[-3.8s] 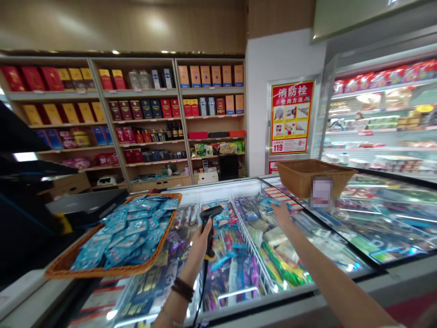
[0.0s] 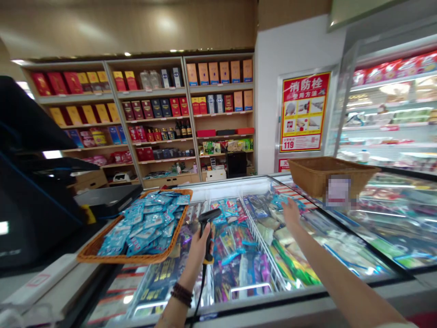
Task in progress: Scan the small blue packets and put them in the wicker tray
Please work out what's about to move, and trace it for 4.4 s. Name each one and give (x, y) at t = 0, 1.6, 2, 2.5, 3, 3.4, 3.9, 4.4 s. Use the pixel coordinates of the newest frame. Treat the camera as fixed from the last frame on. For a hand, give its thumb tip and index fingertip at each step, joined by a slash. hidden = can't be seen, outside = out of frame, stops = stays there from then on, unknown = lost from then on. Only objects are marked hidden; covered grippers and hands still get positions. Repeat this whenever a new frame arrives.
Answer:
black barcode scanner: (208, 221) (156, 224) (155, 221) (157, 221) (190, 214) (211, 214) (214, 216) (218, 218)
shallow orange wicker tray: (141, 227) (150, 218) stops
small blue packet: hidden hidden hidden (192, 197) (213, 203) (232, 210) (234, 208) (238, 204)
left hand: (213, 221)/(211, 235) (159, 224)/(161, 238) (159, 221)/(161, 237) (160, 223)/(163, 238) (193, 212)/(192, 225) (215, 214)/(213, 225) (218, 216)/(215, 228) (222, 219)/(217, 232)
right hand: (280, 198)/(280, 197) (180, 225)/(174, 224) unknown

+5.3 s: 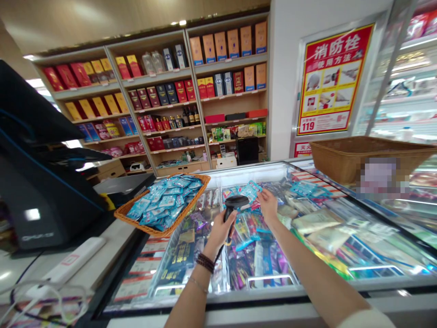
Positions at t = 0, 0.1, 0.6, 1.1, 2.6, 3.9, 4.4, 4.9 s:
black barcode scanner: (234, 206) (234, 205) (252, 196) (234, 191) (218, 209) (228, 202) (227, 199) (155, 205)
small blue packet: (251, 192) (251, 192) (305, 185) hidden hidden hidden hidden hidden
left hand: (239, 209)/(233, 220) (239, 209)/(234, 220) (258, 194)/(251, 207) (238, 187)/(237, 200) (225, 213)/(218, 224) (235, 205)/(229, 215) (231, 201)/(228, 213) (160, 203)/(164, 217)
right hand: (254, 189)/(256, 189) (254, 190)/(256, 189) (305, 180)/(311, 185) (295, 184)/(296, 179) (239, 185)/(239, 187) unknown

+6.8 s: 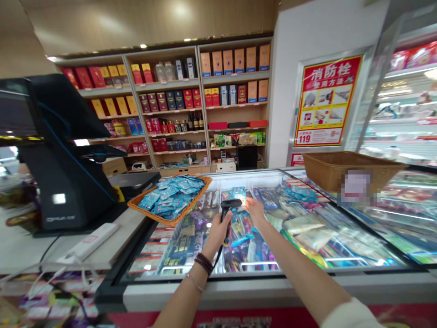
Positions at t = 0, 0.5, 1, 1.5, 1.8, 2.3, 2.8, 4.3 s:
black barcode scanner: (229, 208) (240, 203) (225, 197) (168, 202) (152, 209) (166, 206) (210, 202) (244, 204)
small blue packet: (240, 198) (267, 201) hidden hidden hidden hidden hidden hidden
small blue packet: hidden hidden hidden hidden (179, 203) (201, 195) (230, 189) (294, 206)
left hand: (232, 208)/(229, 221) (245, 204)/(240, 216) (229, 197)/(225, 210) (172, 199)/(173, 214) (154, 208)/(157, 223) (169, 207)/(170, 222) (215, 204)/(209, 216) (250, 204)/(244, 216)
right hand: (240, 197)/(243, 198) (263, 197)/(266, 198) (277, 199)/(287, 198) (189, 198)/(189, 196) (175, 205)/(182, 202) (199, 194)/(203, 197) (229, 187)/(235, 190) (306, 207)/(316, 205)

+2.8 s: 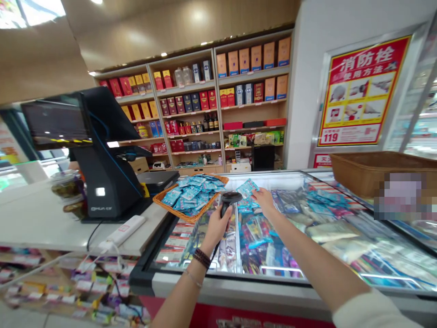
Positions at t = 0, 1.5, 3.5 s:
black barcode scanner: (229, 201) (264, 206) (249, 211)
small blue packet: (248, 190) (319, 211) hidden
left hand: (234, 204)/(228, 216) (271, 206)/(264, 218) (255, 212)/(250, 225)
right hand: (246, 187)/(253, 191) (334, 213)/(347, 211) (259, 202)/(265, 204)

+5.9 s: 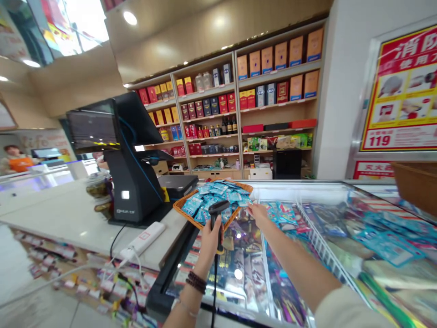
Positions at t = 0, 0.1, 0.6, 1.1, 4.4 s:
black barcode scanner: (217, 212) (218, 212) (257, 228) (269, 234) (262, 227)
small blue packet: (244, 201) (245, 202) (268, 213) (277, 215) hidden
left hand: (221, 213)/(219, 225) (222, 213)/(219, 226) (264, 230)/(258, 243) (279, 237)/(271, 249) (271, 233)/(261, 246)
right hand: (242, 196)/(251, 202) (243, 201)/(252, 206) (269, 218)/(273, 216) (279, 219)/(280, 216) (280, 220)/(286, 226)

